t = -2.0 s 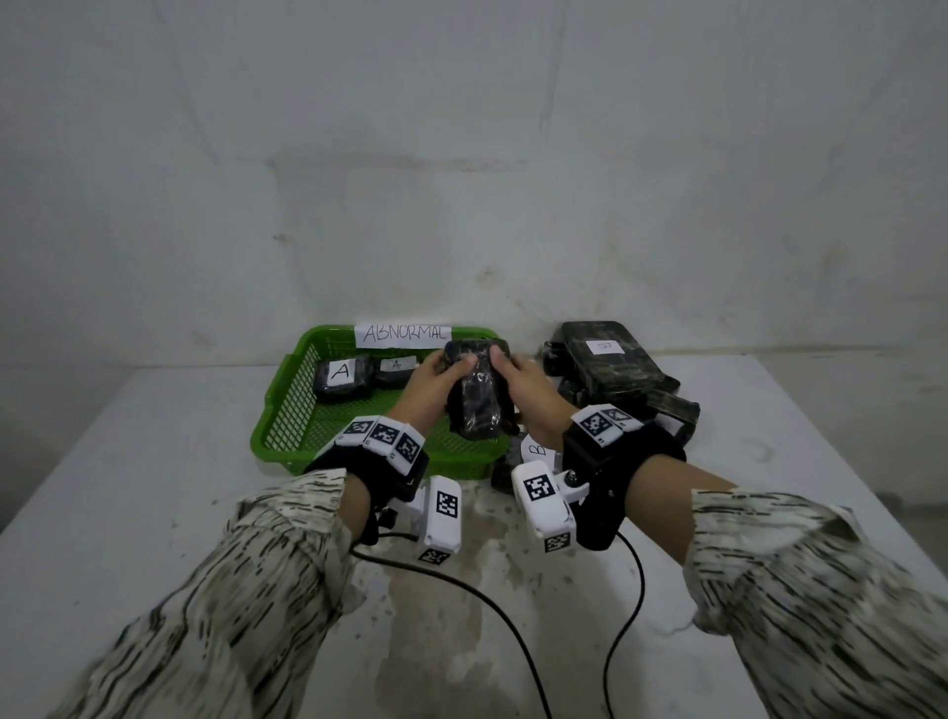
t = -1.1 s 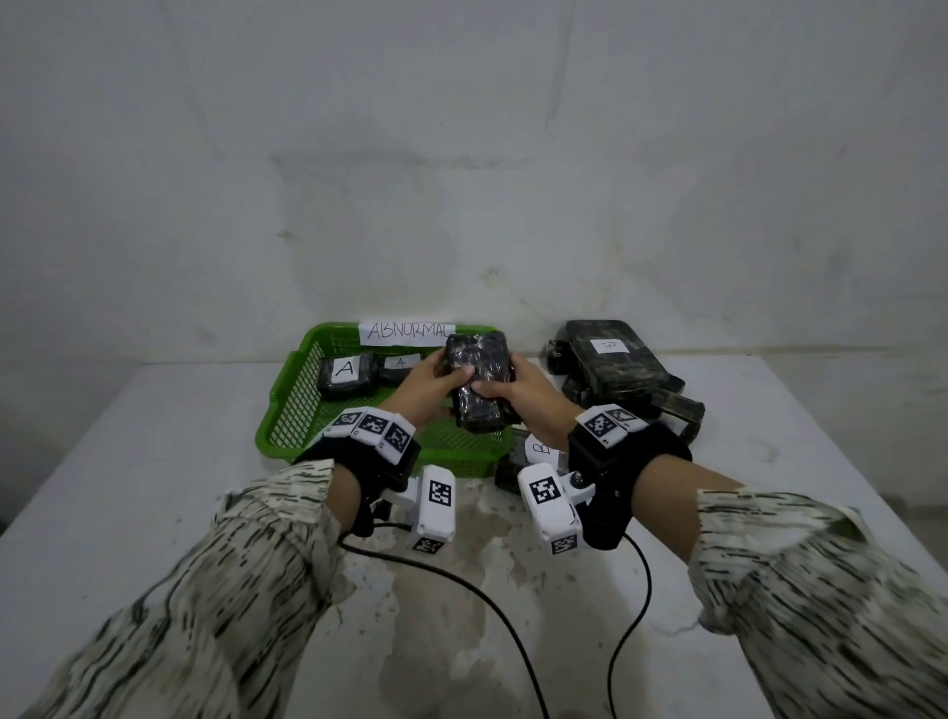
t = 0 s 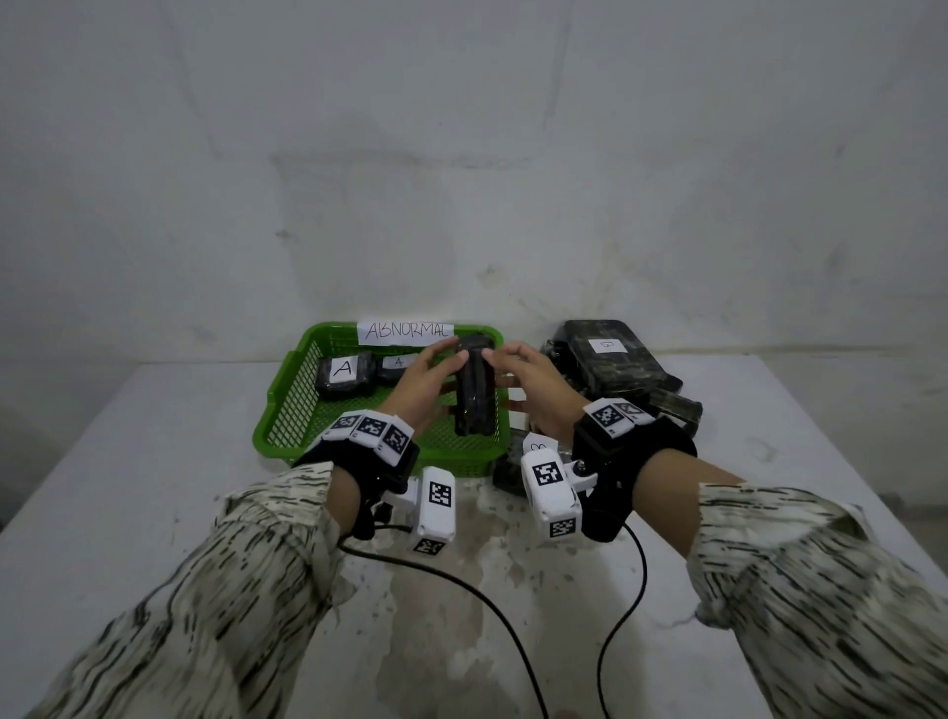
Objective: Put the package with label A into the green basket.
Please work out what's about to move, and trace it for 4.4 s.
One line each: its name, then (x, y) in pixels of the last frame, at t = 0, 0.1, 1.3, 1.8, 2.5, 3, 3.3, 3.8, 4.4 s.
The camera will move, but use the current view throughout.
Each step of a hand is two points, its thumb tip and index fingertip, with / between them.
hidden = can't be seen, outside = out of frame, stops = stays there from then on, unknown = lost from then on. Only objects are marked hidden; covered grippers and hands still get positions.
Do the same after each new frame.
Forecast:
wide black wrapped package labeled A: (474, 385) (477, 390) (470, 364) (463, 385) (476, 383) (465, 375) (461, 374) (460, 379) (482, 378)
left hand: (468, 356)/(467, 341) (472, 359)/(474, 340) (452, 370)/(445, 342) (464, 360)/(466, 360) (472, 358)/(477, 366) (459, 365)/(457, 351) (449, 362)/(459, 368) (446, 374)/(451, 373) (463, 406)/(473, 353)
right hand: (480, 353)/(494, 357) (479, 350)/(495, 352) (472, 378)/(483, 331) (485, 359)/(492, 354) (476, 363)/(467, 351) (467, 384)/(463, 348) (464, 371)/(456, 339) (466, 394)/(459, 347) (494, 338)/(474, 354)

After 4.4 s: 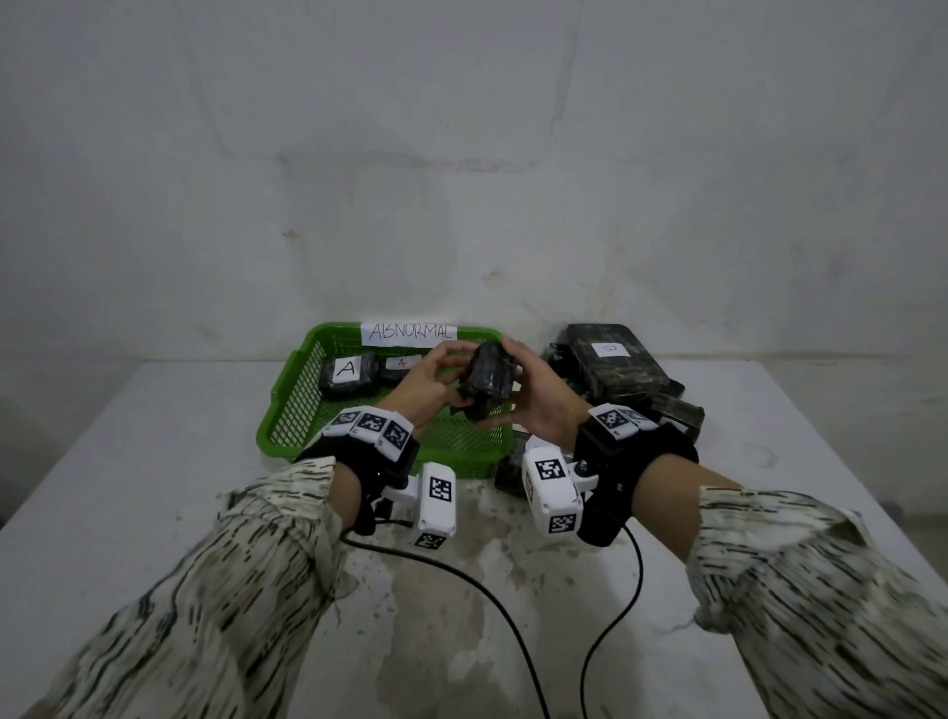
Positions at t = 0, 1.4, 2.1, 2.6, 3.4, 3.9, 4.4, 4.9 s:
wide black wrapped package labeled A: (487, 379) (456, 380) (414, 391) (353, 403) (344, 406) stops
left hand: (467, 408)/(478, 354) (430, 358)/(441, 372) (335, 358)/(341, 357) (281, 399)/(275, 398) (344, 373)/(306, 351) (518, 363)/(485, 345) (506, 379)/(490, 349) (520, 334)/(506, 324)
right hand: (499, 340)/(479, 356) (468, 394)/(475, 373) (433, 386)/(439, 398) (378, 405)/(386, 410) (439, 356)/(442, 340) (549, 379)/(552, 353) (552, 365)/(555, 355) (540, 325)/(545, 331)

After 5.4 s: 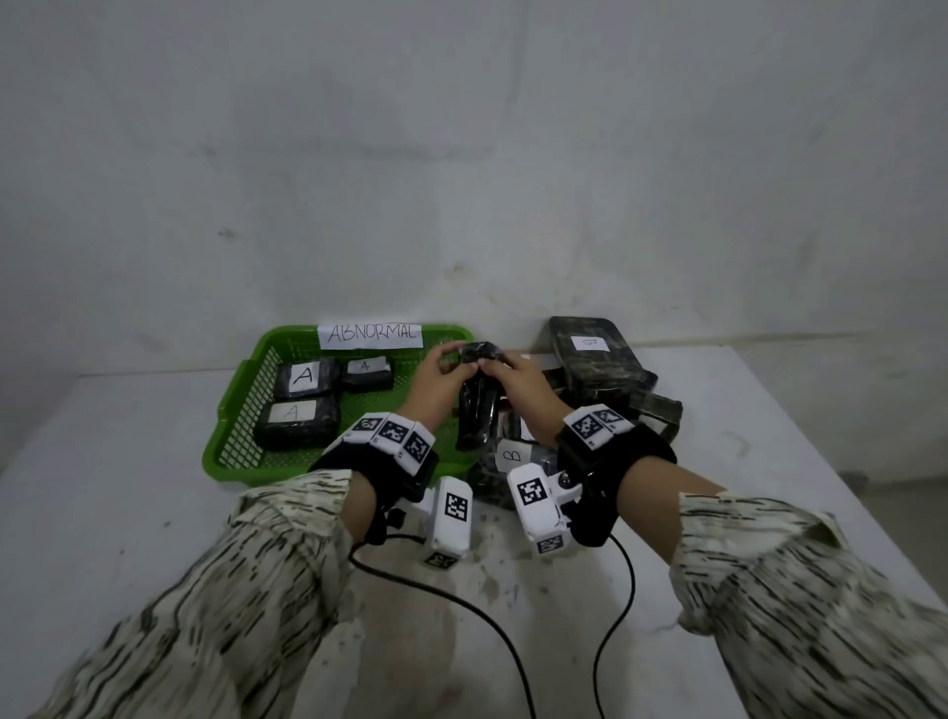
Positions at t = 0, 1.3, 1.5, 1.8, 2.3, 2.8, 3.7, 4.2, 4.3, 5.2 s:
slim black wrapped package labeled A: (476, 396) (456, 379) (460, 376) (489, 391) (466, 400) (456, 381) (448, 387) (443, 374) (449, 374) (449, 379)
left hand: (475, 366)/(469, 344) (461, 377)/(449, 363) (451, 355)/(447, 347) (464, 370)/(482, 375) (457, 359)/(455, 342) (460, 370)/(427, 333) (443, 371)/(453, 378) (448, 394)/(442, 359) (447, 398)/(441, 348) (441, 344)/(426, 342)
right hand: (480, 361)/(472, 359) (468, 407)/(476, 365) (484, 367)/(469, 373) (486, 338)/(479, 377) (460, 367)/(452, 378) (466, 378)/(451, 362) (438, 379)/(443, 356) (442, 399)/(445, 368) (446, 403)/(448, 373) (452, 421)/(462, 364)

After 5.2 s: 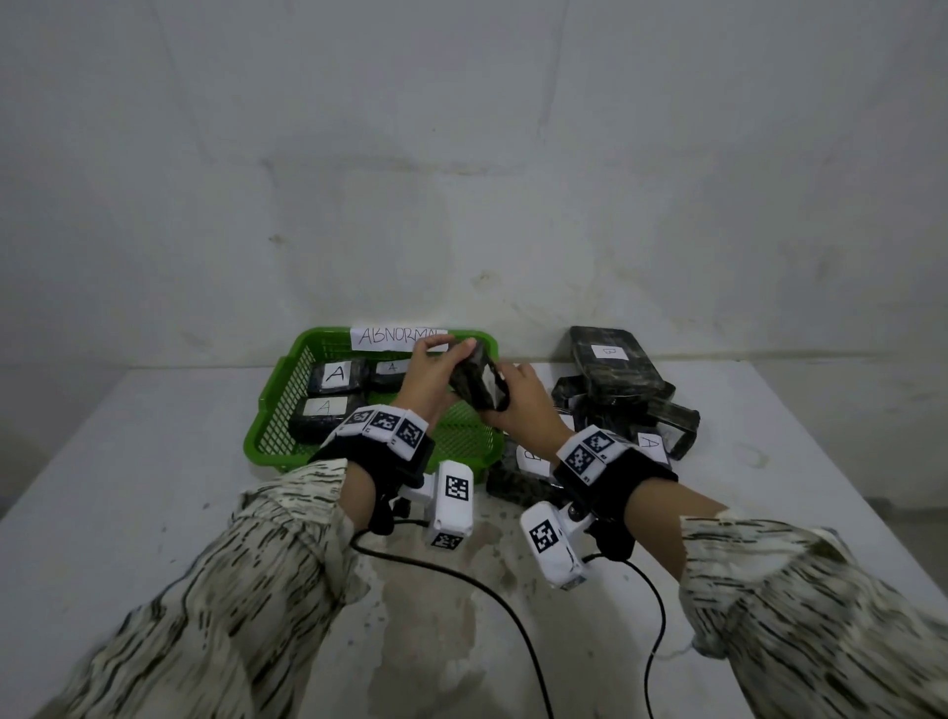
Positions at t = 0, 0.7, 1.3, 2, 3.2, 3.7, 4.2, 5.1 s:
slim black wrapped package labeled A: (477, 377) (497, 392) (464, 391) (462, 375) (406, 396) (397, 384) stops
small black wrapped package labeled A: (569, 390) (569, 390) (569, 390) (569, 390) (569, 390) (569, 390) (569, 390) (542, 379)
left hand: (472, 343)/(457, 342) (464, 345)/(461, 352) (460, 360)/(450, 338) (440, 354)/(445, 357) unknown
right hand: (478, 417)/(488, 364) (512, 383)/(488, 371) (469, 354)/(461, 363) (474, 403)/(475, 345) (424, 394)/(433, 406) (416, 390)/(429, 404) (477, 364)/(482, 348) (552, 392)/(552, 385)

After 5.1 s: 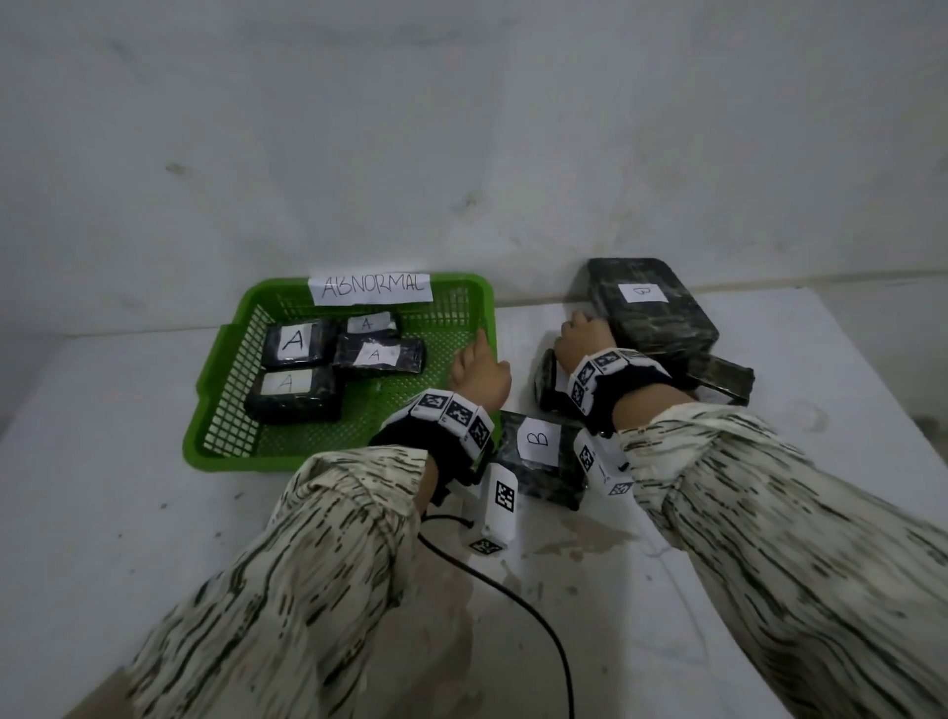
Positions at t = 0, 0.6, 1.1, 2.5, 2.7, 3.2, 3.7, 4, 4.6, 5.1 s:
small black wrapped package labeled A: (549, 337) (524, 331) (492, 377) (453, 362) (459, 378) (455, 387) (453, 368) (451, 368) (466, 387) (448, 372)
left hand: (502, 364)/(476, 331) (500, 314)/(497, 307) (474, 352)/(476, 340) (425, 351)/(440, 346) (460, 355)/(446, 355) (445, 356)/(452, 364) (439, 365)/(448, 352) (436, 378)/(421, 342) (450, 366)/(453, 353) (430, 355)/(449, 358)
right hand: (563, 348)/(563, 337) (529, 317)/(529, 288) (496, 339)/(484, 333) (493, 347)/(481, 321) (480, 362)/(487, 324) (463, 346)/(458, 341) (447, 389)/(459, 330) (437, 409)/(456, 343) (471, 355)/(468, 342) (438, 392)/(456, 324)

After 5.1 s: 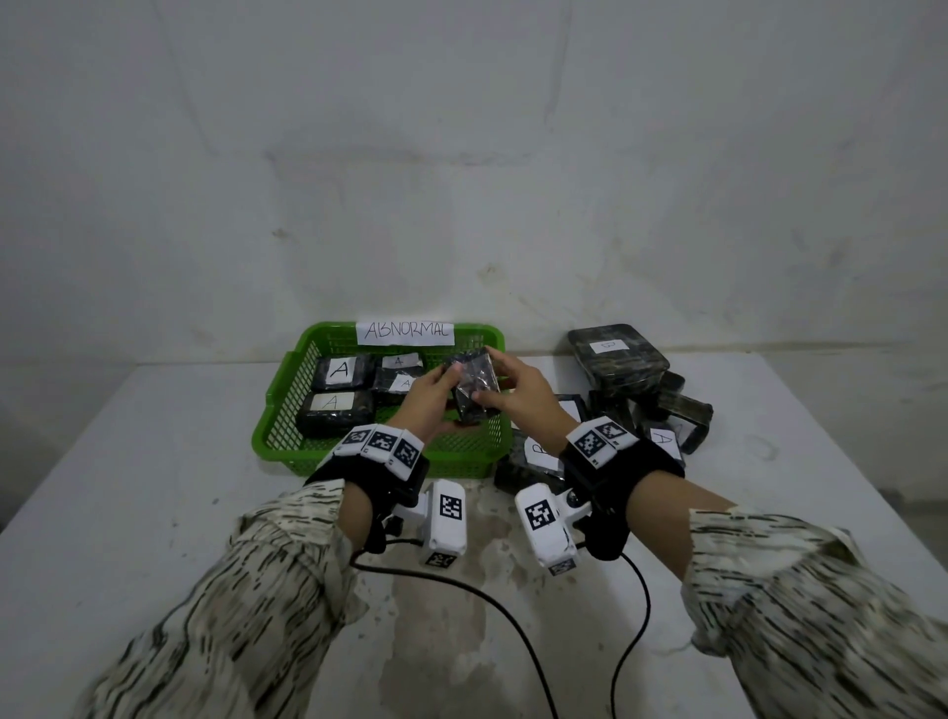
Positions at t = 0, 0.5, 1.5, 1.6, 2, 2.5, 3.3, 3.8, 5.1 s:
small black wrapped package labeled A: (474, 384) (469, 377) (488, 390) (485, 393) (478, 387) (473, 390) (473, 383) (473, 377) (446, 347)
left hand: (463, 366)/(476, 373) (474, 370)/(454, 359) (490, 393)/(476, 357) (494, 396)/(481, 359) (473, 388)/(467, 352) (462, 372)/(467, 378) (486, 407)/(464, 334) (484, 400)/(469, 357) (325, 351)/(286, 348)
right hand: (468, 394)/(482, 348) (483, 399)/(494, 349) (498, 363)/(489, 376) (498, 371)/(484, 388) (473, 378)/(489, 356) (469, 377)/(473, 358) (483, 353)/(468, 368) (473, 360)/(479, 356) (451, 348)/(469, 344)

